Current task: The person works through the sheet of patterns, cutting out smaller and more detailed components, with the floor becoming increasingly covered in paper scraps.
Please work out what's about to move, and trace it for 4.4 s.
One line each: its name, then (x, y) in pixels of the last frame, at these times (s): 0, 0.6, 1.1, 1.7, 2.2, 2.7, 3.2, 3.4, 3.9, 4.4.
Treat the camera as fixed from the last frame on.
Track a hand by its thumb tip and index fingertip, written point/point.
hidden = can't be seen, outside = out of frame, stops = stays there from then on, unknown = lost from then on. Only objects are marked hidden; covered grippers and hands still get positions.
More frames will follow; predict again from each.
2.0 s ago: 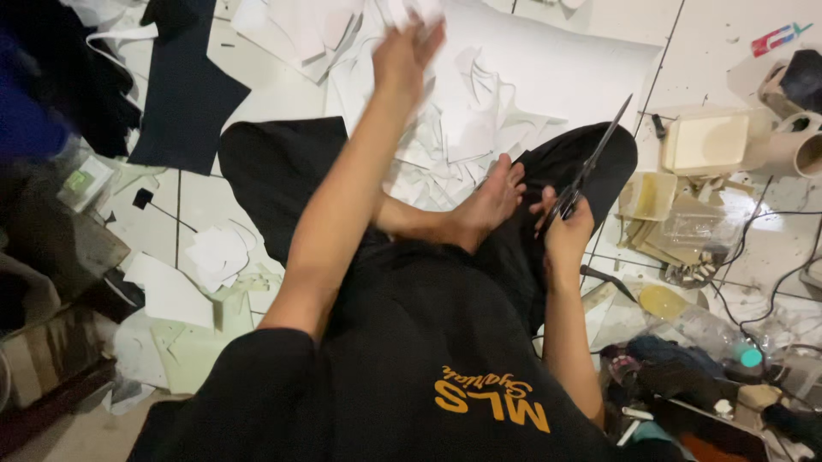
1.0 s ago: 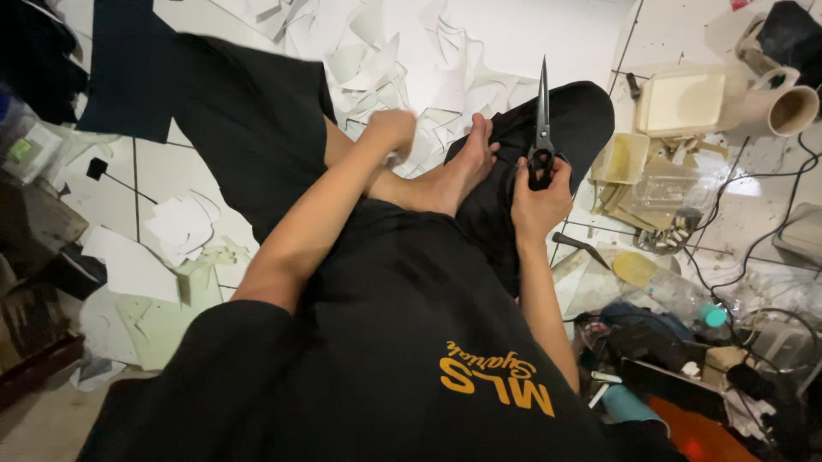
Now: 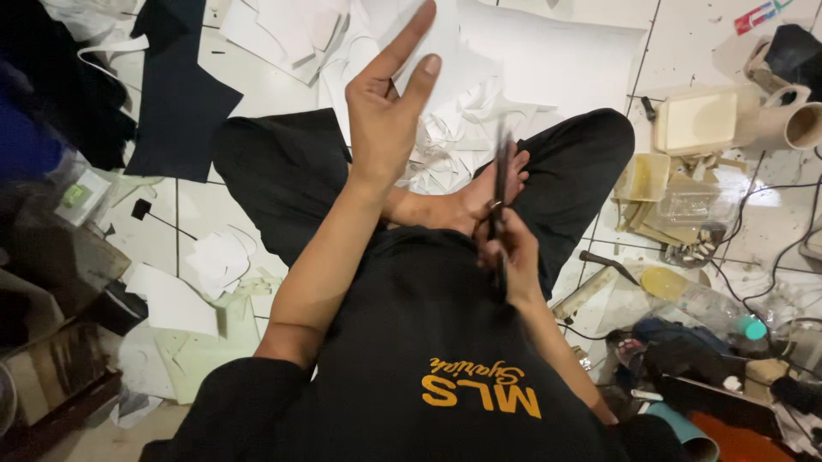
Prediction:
large black scissors: (498, 209) (492, 207) (498, 200) (495, 197) (495, 198) (494, 203) (493, 204) (493, 203) (503, 195) (513, 179)
white paper piece with traced pattern: (417, 58) (456, 89) (458, 81) (454, 83) (453, 84) (450, 109) (450, 109) (451, 109) (466, 136) (475, 158)
left hand: (438, 68)/(428, 21) (482, 149)/(460, 97) (485, 143)/(469, 89) (483, 139)/(464, 85) (485, 143)/(464, 89) (484, 140)/(467, 79) (484, 141)/(466, 78) (486, 145)/(469, 82) (494, 165)/(484, 107) (496, 192)/(491, 119)
right hand: (495, 244)/(489, 231) (495, 282)/(464, 230) (498, 270)/(477, 246) (496, 267)/(480, 249) (493, 266)/(486, 256) (495, 274)/(481, 256) (491, 268)/(485, 260) (492, 265)/(482, 260) (498, 259)/(486, 253) (508, 253)/(482, 192)

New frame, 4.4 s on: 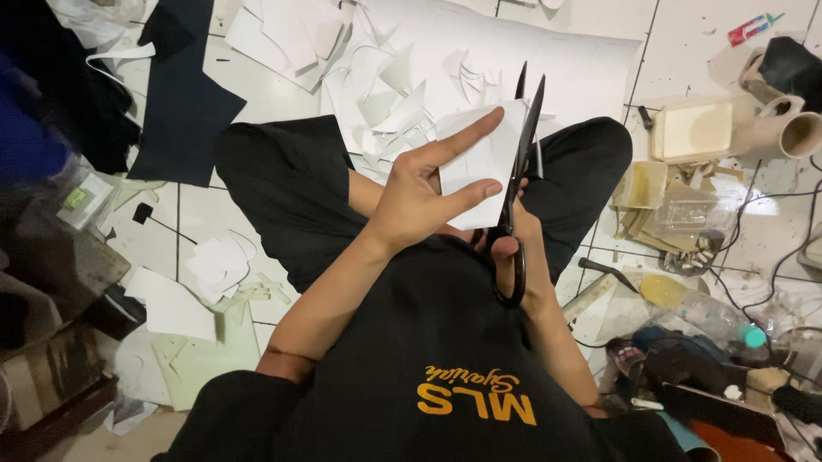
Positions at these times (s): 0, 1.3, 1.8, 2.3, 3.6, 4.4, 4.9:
large black scissors: (516, 182) (492, 197) (485, 208) (480, 173) (480, 180) (488, 175) (491, 175)
white paper piece with traced pattern: (479, 160) (438, 171) (417, 175) (416, 95) (412, 117) (424, 126) (425, 122)
left hand: (500, 194)/(495, 123) (464, 145)/(469, 145) (453, 150)/(417, 171) (460, 178)/(460, 166) (455, 152)/(437, 115) (458, 162)/(444, 125) (464, 167)/(454, 130)
right hand: (511, 254)/(485, 196) (509, 277)/(486, 265) (505, 278)/(502, 274) (490, 238)/(464, 253) (478, 246)/(462, 247) (486, 243)/(463, 232) (496, 247)/(465, 231)

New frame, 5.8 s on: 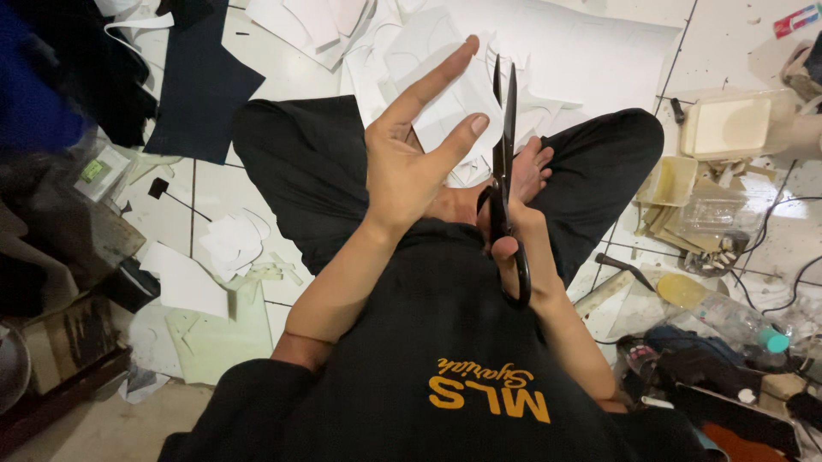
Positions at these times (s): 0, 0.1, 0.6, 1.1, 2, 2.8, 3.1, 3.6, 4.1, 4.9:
large black scissors: (505, 177) (503, 182) (505, 191) (504, 199) (517, 197) (604, 108) (665, 105) (490, 176) (499, 166) (496, 170)
white paper piece with traced pattern: (443, 87) (443, 84) (452, 86) (465, 110) (487, 138) (463, 198) (476, 111) (451, 66) (462, 69) (478, 60)
left hand: (485, 127)/(467, 60) (485, 126)/(468, 57) (492, 132)/(485, 54) (494, 152)/(480, 61) (503, 181)/(497, 91) (465, 192)/(478, 113) (465, 187)/(455, 160) (478, 108)/(456, 64) (484, 114)/(465, 70) (482, 108)/(450, 68)
right hand: (514, 255)/(488, 249) (515, 258)/(489, 251) (512, 262)/(502, 255) (511, 272)/(495, 251) (517, 263)/(487, 232) (518, 193)/(533, 174) (540, 134)/(556, 144) (492, 226)/(465, 194) (507, 228)/(480, 215) (503, 235)/(472, 230)

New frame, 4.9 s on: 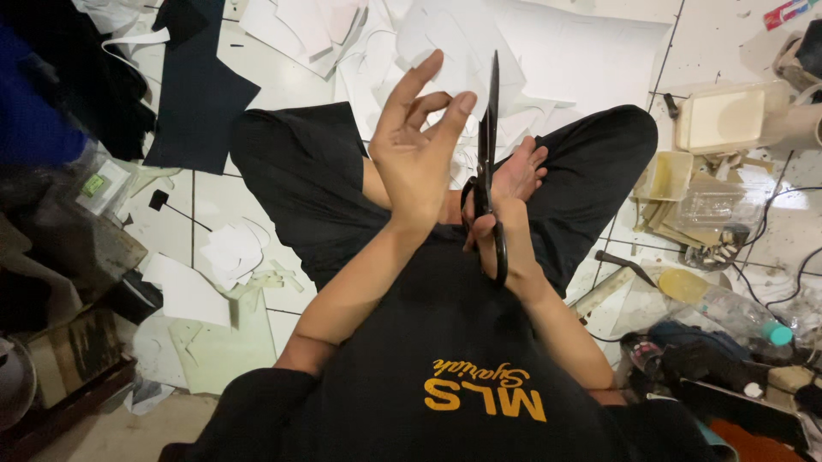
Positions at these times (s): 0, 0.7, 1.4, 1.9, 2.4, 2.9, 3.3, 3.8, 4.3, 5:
large black scissors: (487, 169) (489, 179) (491, 186) (489, 186) (498, 185) (487, 193) (490, 190) stops
white paper piece with traced pattern: (462, 62) (482, 69) (510, 90) (502, 92) (514, 116) (496, 128) (503, 149) (507, 154) (517, 142) (514, 127)
left hand: (468, 108)/(435, 71) (472, 120)/(455, 58) (482, 147)/(479, 70) (475, 140)/(461, 50) (484, 145)/(486, 80) (469, 104)/(453, 77) (477, 125)/(467, 120) (478, 126)/(470, 130) (478, 125)/(474, 134) (477, 136)/(461, 151)
right hand: (494, 234)/(466, 230) (499, 242)/(479, 240) (497, 257)/(475, 247) (491, 259)/(481, 253) (505, 256)/(480, 242) (497, 261)/(478, 258) (515, 255)/(469, 251) (529, 256)/(471, 250) (536, 264)/(470, 254) (536, 260)/(476, 273)

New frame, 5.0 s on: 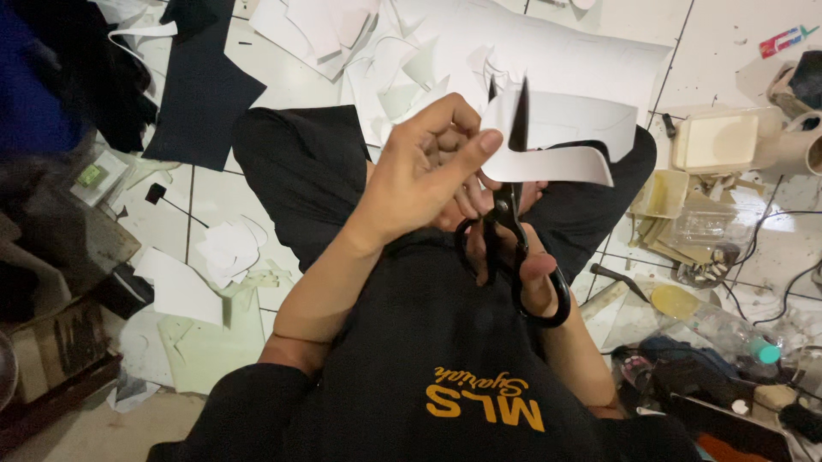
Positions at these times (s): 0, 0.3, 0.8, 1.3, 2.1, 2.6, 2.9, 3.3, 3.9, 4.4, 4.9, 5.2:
large black scissors: (509, 196) (512, 201) (513, 203) (514, 202) (518, 193) (517, 197) (516, 196) (516, 193) (518, 194) (520, 195) (517, 200) (492, 198)
white paper piece with traced pattern: (533, 139) (539, 152) (537, 148) (531, 137) (532, 126) (519, 114) (503, 96) (523, 116) (529, 121) (528, 121) (527, 110) (469, 83)
left hand: (497, 146)/(479, 160) (503, 161)/(478, 175) (504, 162)/(480, 174) (501, 155)/(479, 166) (499, 160)/(483, 170) (495, 166)/(469, 118) (483, 131)/(449, 52) (498, 162)/(485, 117) (497, 157)/(496, 128) (503, 163)/(495, 123) (499, 161)/(471, 107) (507, 123)/(451, 17)
right hand: (550, 271)/(484, 280) (548, 280)/(469, 212) (545, 285)/(489, 257) (539, 277)/(499, 275) (559, 269)/(492, 279) (518, 280)/(493, 274) (536, 269)/(502, 259) (556, 275)/(491, 259) (550, 277)/(504, 271) (541, 278)/(499, 276) (523, 273)/(503, 262) (480, 248)/(495, 234)

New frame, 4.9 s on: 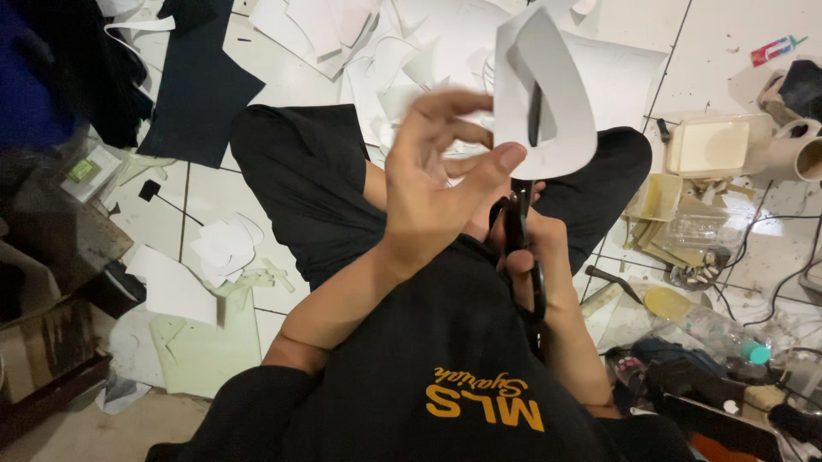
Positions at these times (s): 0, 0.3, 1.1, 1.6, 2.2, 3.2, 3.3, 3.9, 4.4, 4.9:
large black scissors: (521, 199) (494, 198) (514, 197) (517, 197) (517, 197) (531, 174) (531, 173) (511, 194) (537, 169) (506, 147)
white paper piece with traced pattern: (537, 109) (479, 82) (511, 116) (511, 134) (508, 144) (500, 173) (499, 173) (440, 182) (451, 162) (457, 151)
left hand: (508, 159)/(480, 105) (517, 122)/(463, 15) (509, 133)/(499, 85) (513, 158)/(502, 110) (511, 158)/(499, 102) (502, 179)/(517, 126) (500, 179)/(518, 128) (451, 185)/(479, 147) (465, 192)/(457, 154) (467, 154)/(462, 160)
right hand: (529, 271)/(506, 262) (482, 248)/(497, 234) (525, 274)/(494, 266) (526, 272)/(491, 255) (511, 259)/(497, 263) (538, 251)/(501, 173) (541, 256)/(497, 188) (537, 266)/(524, 271) (457, 232)/(500, 203) (475, 168)/(495, 178)

